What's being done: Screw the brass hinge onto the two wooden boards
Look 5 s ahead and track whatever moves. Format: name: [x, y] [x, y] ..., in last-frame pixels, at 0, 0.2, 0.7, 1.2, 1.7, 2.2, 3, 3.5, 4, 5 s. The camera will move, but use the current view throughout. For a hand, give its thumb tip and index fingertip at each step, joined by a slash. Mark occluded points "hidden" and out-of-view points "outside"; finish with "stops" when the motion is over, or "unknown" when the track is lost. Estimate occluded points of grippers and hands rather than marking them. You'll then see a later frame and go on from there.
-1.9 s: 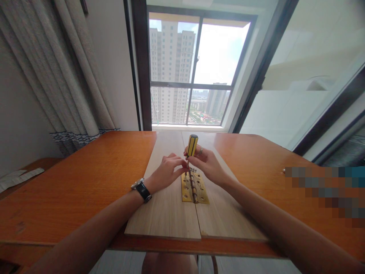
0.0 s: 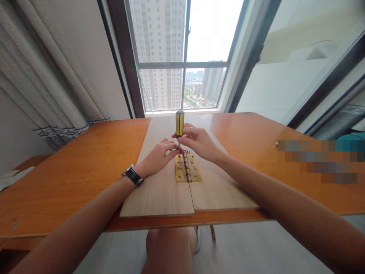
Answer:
yellow and black screwdriver: [180, 129] [180, 132] [179, 131] [183, 133] [178, 131] [181, 131] [184, 128] [187, 124] [191, 120] [192, 120]
small metal screw: [179, 155] [179, 156] [178, 156] [178, 156] [179, 156] [179, 155] [176, 152] [175, 154] [172, 153] [178, 161]
left hand: [181, 151]/[183, 156] [182, 152]/[184, 154] [182, 152]/[183, 156] [181, 151]/[184, 152] [179, 151]/[181, 153] [175, 151]/[180, 150] [176, 150]/[178, 151] [175, 150]/[177, 150] [176, 148]/[176, 149] [180, 160]/[179, 161]
right hand: [177, 140]/[174, 141] [175, 143]/[176, 143] [177, 141]/[176, 142] [175, 145]/[182, 141] [177, 140]/[177, 144] [177, 140]/[179, 140] [180, 139]/[178, 135] [183, 132]/[181, 126] [187, 126]/[186, 122] [190, 125]/[186, 120]

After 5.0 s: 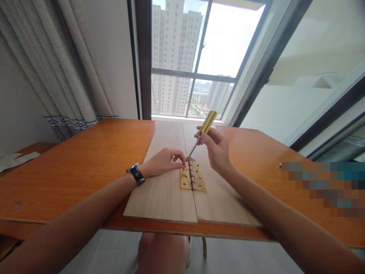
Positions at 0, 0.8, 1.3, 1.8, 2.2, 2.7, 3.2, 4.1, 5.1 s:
yellow and black screwdriver: [204, 130] [203, 131] [198, 134] [198, 134] [199, 134] [197, 134] [196, 135] stops
left hand: [186, 167]/[184, 167] [186, 167]/[184, 167] [186, 169]/[186, 160] [185, 168]/[185, 164] [185, 168]/[185, 165] [186, 168]/[185, 167] [185, 168]/[186, 168] [188, 161]/[188, 164] [188, 162]/[189, 166]
right hand: [202, 134]/[198, 129] [200, 135]/[196, 130] [196, 138]/[193, 133] [195, 139]/[192, 134] [196, 139]/[191, 133] [196, 139]/[191, 133] [195, 139]/[188, 131] [191, 143]/[185, 144] [186, 146]/[187, 144]

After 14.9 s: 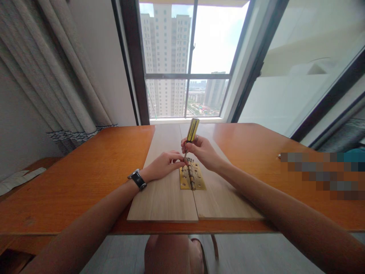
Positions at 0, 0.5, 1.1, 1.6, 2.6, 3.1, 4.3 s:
small metal screw: [183, 168] [183, 168] [183, 168] [165, 169] [171, 162] stops
left hand: [186, 164]/[187, 168] [185, 164]/[187, 168] [185, 165]/[186, 168] [174, 152]/[178, 155] [168, 163]/[169, 164] stops

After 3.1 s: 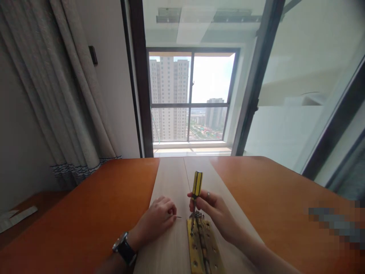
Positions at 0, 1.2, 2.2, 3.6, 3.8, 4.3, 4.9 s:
small metal screw: [178, 217] [179, 219] hidden [191, 221] [192, 223] hidden hidden
left hand: [172, 216]/[174, 218] [173, 217]/[173, 218] [186, 207]/[185, 208] [195, 219]/[190, 226] [196, 218]/[187, 227] [197, 222]/[195, 229] [197, 220]/[194, 225]
right hand: [195, 198]/[187, 197] [195, 200]/[188, 197] [195, 204]/[193, 202] [192, 203]/[189, 200] [194, 199]/[184, 198] [192, 208]/[189, 202] [192, 206]/[188, 202]

